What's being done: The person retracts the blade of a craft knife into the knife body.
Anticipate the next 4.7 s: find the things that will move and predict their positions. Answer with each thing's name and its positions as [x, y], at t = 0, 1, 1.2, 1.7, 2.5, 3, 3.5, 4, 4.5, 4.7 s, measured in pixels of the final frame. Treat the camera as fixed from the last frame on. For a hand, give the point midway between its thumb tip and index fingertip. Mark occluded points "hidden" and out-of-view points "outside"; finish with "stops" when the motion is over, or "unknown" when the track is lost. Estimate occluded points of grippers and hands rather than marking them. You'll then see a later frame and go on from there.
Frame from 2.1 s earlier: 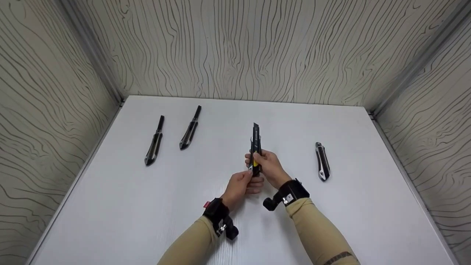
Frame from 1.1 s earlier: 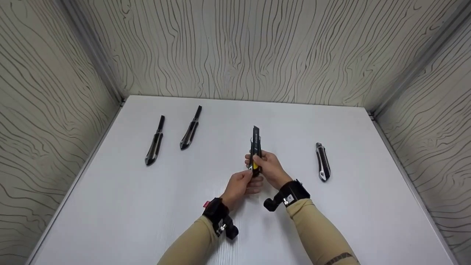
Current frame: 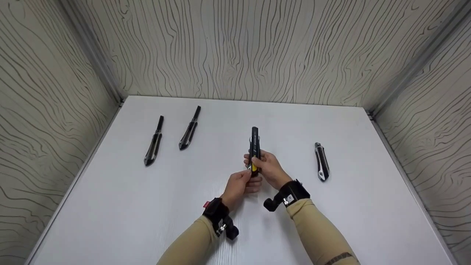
black craft knife with yellow slider: [255, 152] [255, 150] [255, 151] [254, 150] [262, 155] [280, 157] [300, 159] [304, 162] stops
left hand: [260, 179] [260, 177] [260, 178] [259, 176] [266, 183] [283, 185] [301, 187] [297, 187] [286, 183] [281, 182]
right hand: [257, 161] [256, 162] [257, 162] [255, 161] [265, 166] [283, 168] [305, 170] [311, 172] stops

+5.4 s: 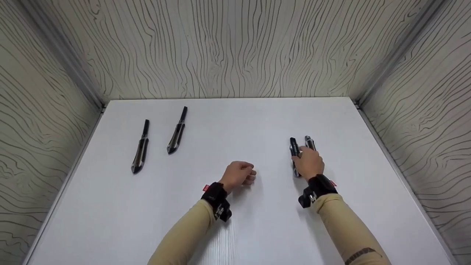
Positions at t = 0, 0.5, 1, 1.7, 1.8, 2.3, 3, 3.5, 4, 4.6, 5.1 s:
silver and black craft knife: [177, 133] [177, 133] [177, 132] [178, 131] [178, 131] [179, 131] [179, 125] [196, 128] [227, 135] [252, 144] [255, 146]
left hand: [258, 174] [217, 167] [179, 158] [181, 157] [181, 156] [182, 155] [181, 148] [198, 150] [225, 157] [249, 166] [252, 169]
right hand: [301, 159] [262, 160] [241, 163] [242, 161] [242, 161] [246, 161] [246, 161] [249, 160] [257, 155] [266, 148] [266, 148]

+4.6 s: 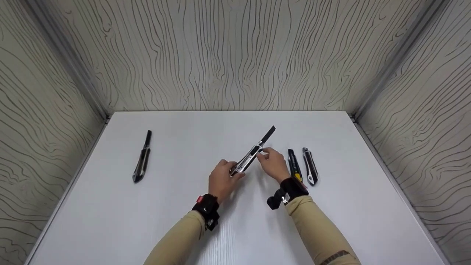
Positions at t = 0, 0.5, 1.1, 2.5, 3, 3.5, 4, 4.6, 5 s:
silver and black craft knife: [251, 154] [254, 156] [259, 155] [256, 163] stops
left hand: [247, 176] [251, 179] [254, 180] [261, 191] [261, 191] [261, 191] stops
right hand: [265, 158] [264, 158] [265, 158] [258, 159] stops

